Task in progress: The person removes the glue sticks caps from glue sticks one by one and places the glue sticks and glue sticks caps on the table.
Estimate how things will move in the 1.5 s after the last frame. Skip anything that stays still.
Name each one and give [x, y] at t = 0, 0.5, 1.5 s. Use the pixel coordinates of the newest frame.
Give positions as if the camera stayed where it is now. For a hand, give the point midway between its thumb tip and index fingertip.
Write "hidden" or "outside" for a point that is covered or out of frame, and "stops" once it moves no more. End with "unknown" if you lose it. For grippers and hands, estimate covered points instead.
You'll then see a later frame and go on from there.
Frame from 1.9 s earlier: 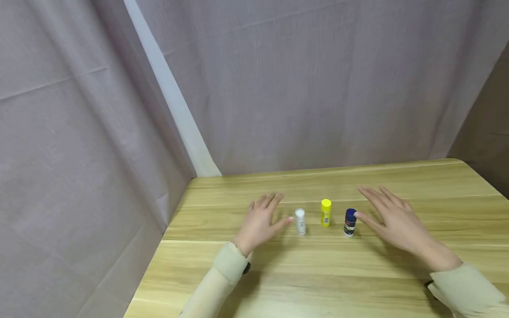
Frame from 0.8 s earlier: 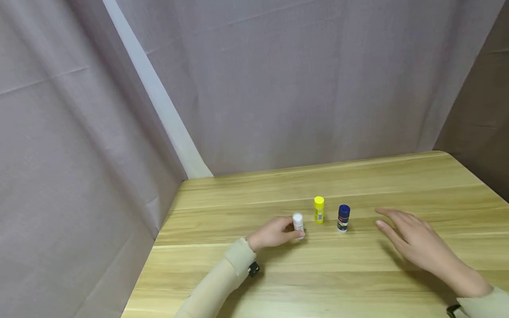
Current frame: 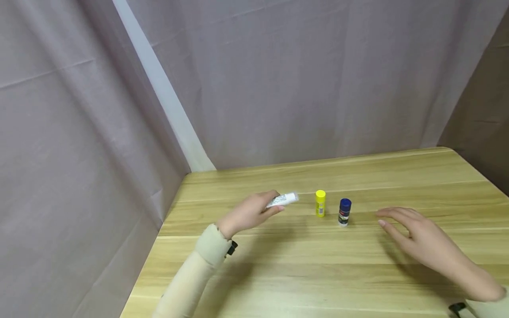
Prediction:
white glue stick: [281, 201] [296, 215] [312, 229]
clear plastic cap: [293, 197] [309, 213] [327, 229]
left hand: [291, 206] [304, 220] [319, 234]
right hand: [384, 217] [352, 218] [327, 231]

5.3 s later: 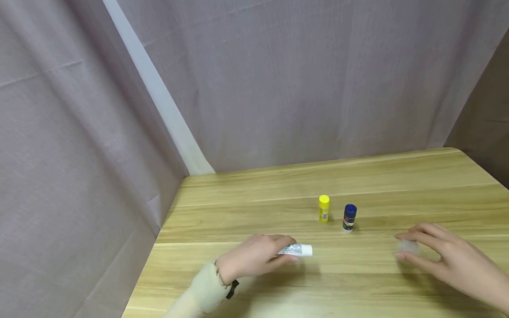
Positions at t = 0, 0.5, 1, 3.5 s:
white glue stick: [293, 250] [291, 250] [287, 250] [253, 222]
clear plastic cap: [407, 249] [426, 239] [437, 236] hidden
left hand: [303, 254] [300, 254] [298, 254] [268, 222]
right hand: [402, 249] [423, 243] [434, 233] unknown

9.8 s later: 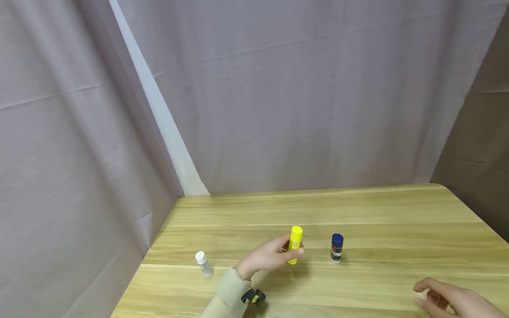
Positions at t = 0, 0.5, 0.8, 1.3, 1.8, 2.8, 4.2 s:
yellow glue stick: [294, 248] [299, 251] [299, 250] [303, 255] [305, 256] [305, 263] [307, 279]
yellow cap: [297, 232] [313, 249] [313, 248] [318, 256] [322, 256] [322, 263] [323, 280]
left hand: [311, 249] [312, 254] [310, 252] [314, 259] [318, 259] [318, 267] [317, 282]
right hand: [416, 292] [354, 260] [326, 254] [319, 260] [323, 260] [324, 268] [324, 292]

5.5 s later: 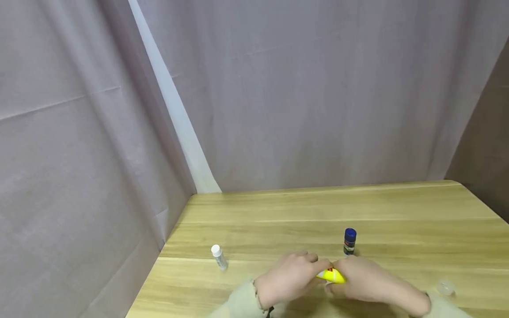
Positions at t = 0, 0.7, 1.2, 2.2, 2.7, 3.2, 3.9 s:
yellow glue stick: [325, 275] [321, 263] [324, 273] [319, 277] [320, 282] [317, 284] [306, 277]
yellow cap: [340, 277] [334, 263] [338, 274] [337, 282] [341, 286] [339, 288] [368, 276]
left hand: [333, 273] [333, 269] [330, 272] [330, 282] [333, 286] [331, 288] [321, 281]
right hand: [338, 287] [343, 254] [335, 287] [335, 286] [338, 291] [337, 291] [368, 279]

